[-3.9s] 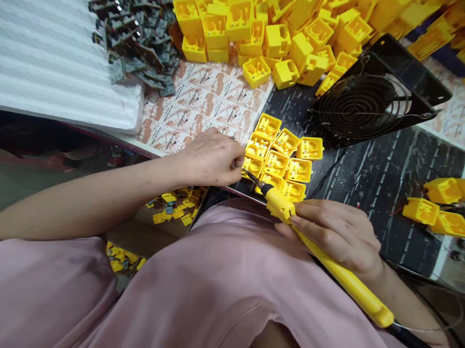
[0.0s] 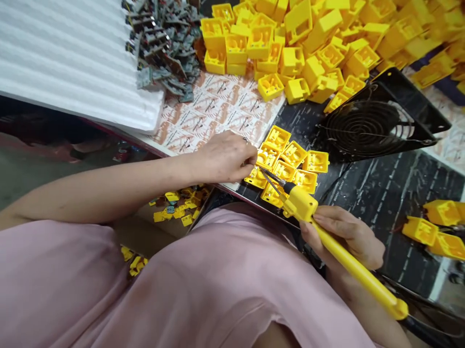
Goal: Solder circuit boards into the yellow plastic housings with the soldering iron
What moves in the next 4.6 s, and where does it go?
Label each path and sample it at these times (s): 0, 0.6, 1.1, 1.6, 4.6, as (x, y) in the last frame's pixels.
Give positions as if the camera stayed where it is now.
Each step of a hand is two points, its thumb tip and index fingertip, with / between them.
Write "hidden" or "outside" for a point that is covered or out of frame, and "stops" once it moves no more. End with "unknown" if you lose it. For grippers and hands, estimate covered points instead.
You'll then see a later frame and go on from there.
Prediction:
yellow soldering iron: (331, 242) (338, 240) (352, 230) (373, 216) (420, 217)
left hand: (246, 163)/(243, 166) (247, 163)/(244, 166) (207, 116)/(216, 125) outside/(197, 21) (244, 152)/(230, 152)
right hand: (299, 217)/(310, 221) (310, 221)/(321, 223) unknown

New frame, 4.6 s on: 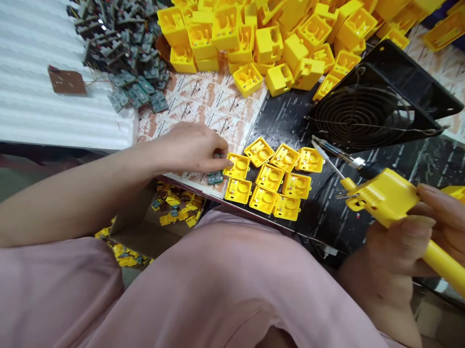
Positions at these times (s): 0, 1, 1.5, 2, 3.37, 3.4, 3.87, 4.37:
yellow soldering iron: (414, 232) (385, 244) (380, 243) (325, 239) (345, 236) (342, 236) (332, 241) (312, 240)
left hand: (229, 158)/(216, 159) (229, 146)/(237, 137) (234, 153)/(234, 154) (239, 162)/(237, 163) (235, 157)/(237, 155) (235, 155)/(236, 154) (240, 164)/(234, 168) (237, 165)/(231, 170)
right hand: (395, 216)/(418, 187) (368, 223)/(391, 198) (360, 220)/(391, 197) (297, 220)/(315, 212) (308, 216)/(360, 200) (308, 215)/(353, 199) (306, 222)/(332, 211) (284, 223)/(295, 231)

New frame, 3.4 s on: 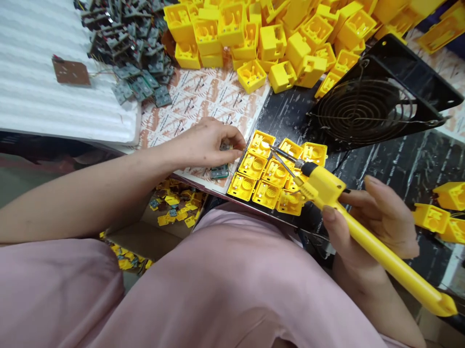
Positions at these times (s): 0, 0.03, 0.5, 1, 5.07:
yellow soldering iron: (352, 224) (350, 224) (339, 232) (318, 232) (439, 215)
left hand: (238, 152)/(239, 150) (238, 149)/(238, 149) (243, 158)/(237, 163) (240, 160)/(234, 165) (247, 135)/(249, 138)
right hand: (314, 208)/(368, 186) (313, 207)/(361, 186) (311, 215)/(339, 199) (289, 216)/(300, 222) (377, 190)/(415, 152)

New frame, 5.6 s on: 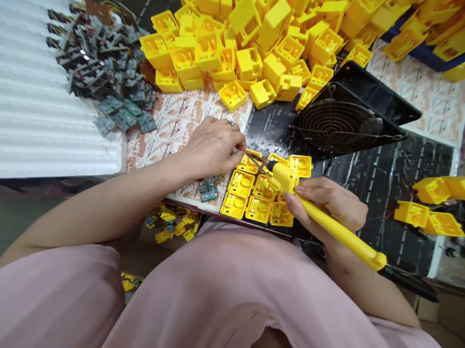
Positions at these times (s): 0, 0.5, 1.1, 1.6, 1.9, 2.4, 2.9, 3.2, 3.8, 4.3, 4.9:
yellow soldering iron: (312, 207) (333, 212) (335, 207) (332, 211) (319, 215) (316, 215) (370, 235) (323, 196) (309, 182) (312, 185) (321, 186)
yellow plastic housing: (282, 215) (282, 215) (282, 215) (282, 215) (282, 215) (282, 215) (282, 215) (282, 215) (282, 202) (268, 204) (268, 204)
yellow plastic housing: (290, 194) (290, 194) (290, 194) (290, 194) (290, 194) (290, 194) (290, 194) (290, 194) (289, 180) (284, 191) (284, 190)
left hand: (238, 150)/(236, 153) (241, 152)/(237, 154) (239, 151)/(240, 149) (240, 152)/(237, 164) (234, 158)/(233, 164) (234, 158)/(231, 164) (235, 158)/(230, 164) (236, 158)/(232, 161) (263, 217)/(278, 186) (146, 114)/(156, 110) (147, 135)/(150, 137)
right hand: (280, 195)/(296, 201) (294, 195)/(308, 198) (304, 194)/(333, 173) (304, 203)/(328, 183) (288, 209)/(303, 212) (283, 204)/(297, 208) (318, 229)/(367, 196) (288, 218)/(295, 206) (279, 212)/(285, 194) (278, 204)/(287, 194) (289, 193)/(291, 192)

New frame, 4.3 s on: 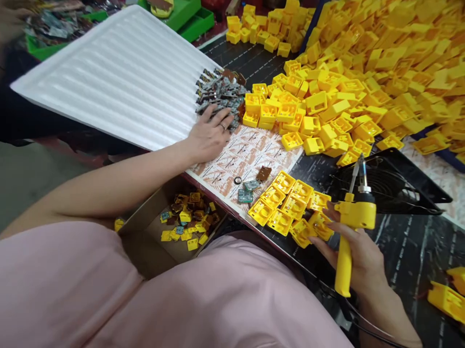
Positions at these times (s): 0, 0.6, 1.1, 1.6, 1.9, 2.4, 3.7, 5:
yellow soldering iron: (350, 227) (361, 229) (358, 222) (377, 237) (388, 239) (392, 242) hidden (359, 320)
green and brown circuit board: hidden hidden (314, 210) (323, 222) (332, 220) (329, 229) hidden hidden
left hand: (232, 135)/(233, 133) (227, 147)/(223, 149) (338, 218)/(330, 215) (321, 219)/(327, 201) (306, 209)/(316, 195) (325, 228)/(333, 215) (271, 206)/(263, 208) (269, 215)/(262, 216)
right hand: (311, 236)/(324, 228) (326, 227)/(330, 226) (311, 227)/(317, 228) (326, 232)/(351, 235) (337, 235)/(356, 242) (335, 237)/(364, 240) unknown

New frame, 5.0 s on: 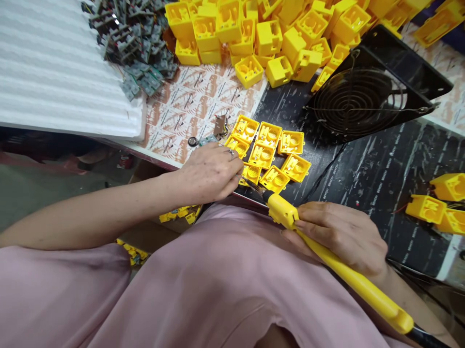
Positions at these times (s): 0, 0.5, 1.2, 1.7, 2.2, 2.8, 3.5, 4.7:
yellow soldering iron: (321, 251) (340, 247) (340, 234) (353, 233) (363, 234) (320, 249) (340, 241) (321, 236)
right hand: (282, 230)/(295, 235) (302, 227)/(319, 231) (307, 217)/(343, 194) (326, 213)/(334, 201) (324, 216)/(363, 198) (285, 230)/(298, 235) (302, 221)/(320, 211) (292, 212)/(297, 219)

